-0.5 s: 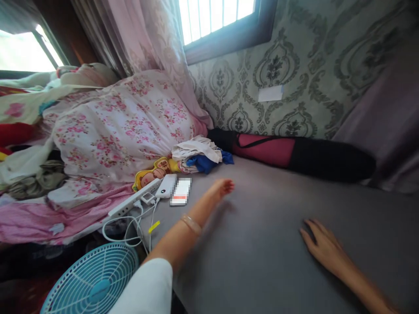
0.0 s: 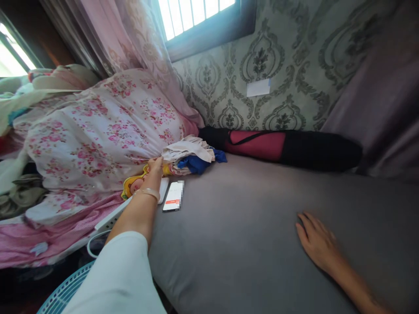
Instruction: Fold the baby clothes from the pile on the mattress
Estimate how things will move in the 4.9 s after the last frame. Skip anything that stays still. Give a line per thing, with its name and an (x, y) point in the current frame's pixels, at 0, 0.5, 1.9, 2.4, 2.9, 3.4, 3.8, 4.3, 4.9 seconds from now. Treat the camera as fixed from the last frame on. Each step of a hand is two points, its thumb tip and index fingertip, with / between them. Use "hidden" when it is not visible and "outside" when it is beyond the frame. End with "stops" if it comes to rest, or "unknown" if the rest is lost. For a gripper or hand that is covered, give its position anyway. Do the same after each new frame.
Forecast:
white long-sleeved baby shirt: (178, 151) hidden (279, 194) (281, 207) (300, 220) (324, 228) (351, 243) (348, 253) (319, 232)
right hand: (297, 227)/(291, 215) (299, 227)/(293, 216) (319, 217)/(316, 204) (324, 219)/(320, 216) (345, 224)/(340, 213) (397, 212)/(379, 218) outside outside outside

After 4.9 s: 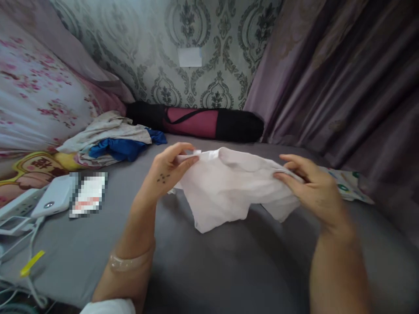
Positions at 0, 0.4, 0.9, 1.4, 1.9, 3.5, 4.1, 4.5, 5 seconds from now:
white long-sleeved baby shirt: (226, 188) (225, 196) (226, 199) (227, 189) (240, 105) (240, 135) (231, 146) (228, 158) (227, 166)
left hand: (197, 161)/(195, 156) (203, 166)/(201, 171) (206, 171)/(201, 170) (194, 152)/(193, 153) (163, 47)/(169, 51) (194, 98)/(195, 102) (188, 89)/(189, 95) (185, 87)/(183, 89) (188, 94)/(186, 97)
right hand: (277, 173)/(279, 159) (264, 179)/(261, 169) (267, 176)/(263, 178) (283, 155)/(274, 153) (416, 30)/(374, 29) (292, 95)/(285, 101) (301, 98)/(293, 105) (294, 90)/(290, 97) (290, 97)/(285, 104)

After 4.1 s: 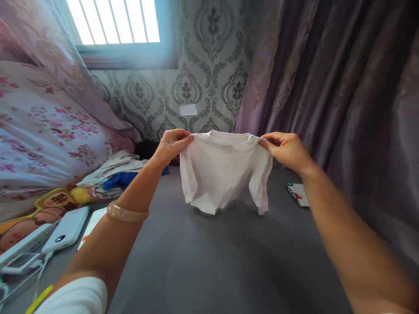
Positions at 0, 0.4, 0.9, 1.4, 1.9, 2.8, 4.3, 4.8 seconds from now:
white long-sleeved baby shirt: (223, 170) (222, 179) (221, 185) (220, 162) (221, 173) (220, 170) (227, 177) (226, 225)
left hand: (192, 137)/(192, 139) (190, 135)/(188, 136) (192, 139)/(190, 140) (190, 134)/(190, 135) (193, 138)/(193, 139) (192, 129)/(192, 130) (177, 143)/(179, 135) (168, 144)/(168, 141)
right hand: (258, 140)/(257, 142) (253, 136)/(255, 137) (252, 140)/(252, 142) (249, 133)/(249, 134) (249, 137)/(250, 139) (252, 132)/(250, 132) (286, 145)/(280, 134) (285, 152)/(274, 146)

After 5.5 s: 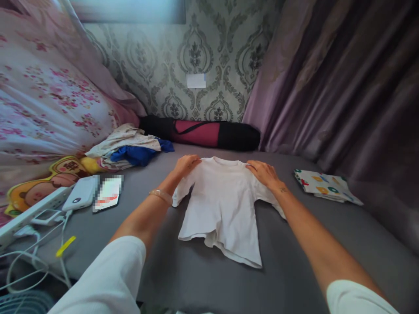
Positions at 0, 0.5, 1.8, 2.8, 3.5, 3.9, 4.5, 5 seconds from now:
white long-sleeved baby shirt: (221, 205) (220, 204) (220, 200) (219, 197) (219, 190) stops
left hand: (202, 160)/(201, 161) (201, 163)/(200, 164) (211, 161)/(213, 161) (207, 161)/(209, 161) (187, 199)/(181, 206) (191, 205)/(185, 210) (183, 202)/(184, 203) unknown
right hand: (248, 167)/(245, 165) (242, 170)/(241, 169) (236, 164)/(232, 163) (239, 165)/(234, 166) (250, 211)/(253, 218) (248, 217)/(250, 222) (253, 219)/(246, 214) (275, 202)/(277, 206)

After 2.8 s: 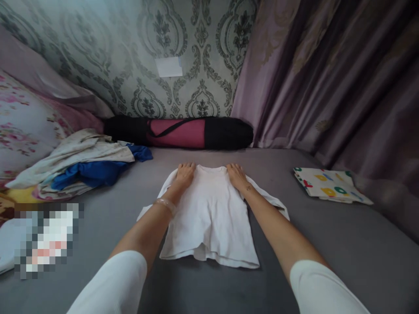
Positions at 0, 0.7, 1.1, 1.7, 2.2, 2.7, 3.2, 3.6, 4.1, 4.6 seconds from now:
white long-sleeved baby shirt: (211, 211) (209, 210) (210, 211) (207, 211) (209, 213) (205, 209) (203, 209) stops
left hand: (192, 168)/(195, 167) (167, 230)/(159, 242) (172, 237)/(166, 244) (161, 236)/(164, 232) unknown
right hand: (231, 170)/(225, 170) (250, 235)/(254, 243) (247, 244)/(250, 249) (254, 246)/(244, 237) (281, 224)/(282, 226) (287, 205)/(281, 202) (298, 198)/(294, 194) (294, 193)/(288, 191) (301, 196)/(290, 192) (302, 201)/(293, 194)

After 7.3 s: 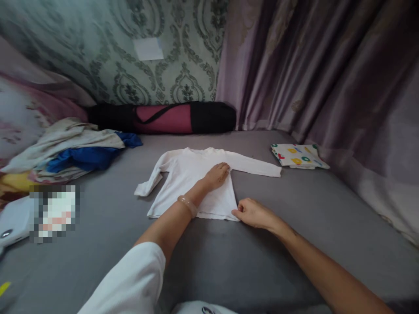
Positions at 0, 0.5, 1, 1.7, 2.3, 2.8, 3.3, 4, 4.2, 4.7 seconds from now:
white long-sleeved baby shirt: (195, 182) (197, 185) (200, 180) (205, 180) (204, 180) (203, 181) (193, 181) (192, 180) (192, 180) (196, 183)
left hand: (227, 173)/(232, 169) (147, 176)/(148, 179) (147, 186)/(144, 186) (115, 165)/(112, 165) (153, 161)/(157, 157) (136, 168)/(137, 163) (154, 198)/(155, 199) (149, 216)/(159, 204) (147, 218)/(157, 213) (158, 178)/(157, 186)
right hand: (234, 212)/(241, 218) (203, 168)/(203, 174) (173, 155)/(172, 153) (168, 160)/(173, 153) (169, 160)/(173, 153) (170, 160)/(173, 153) (181, 195)/(181, 196) (204, 209)/(195, 213) (208, 209)/(198, 213) (227, 190)/(233, 198)

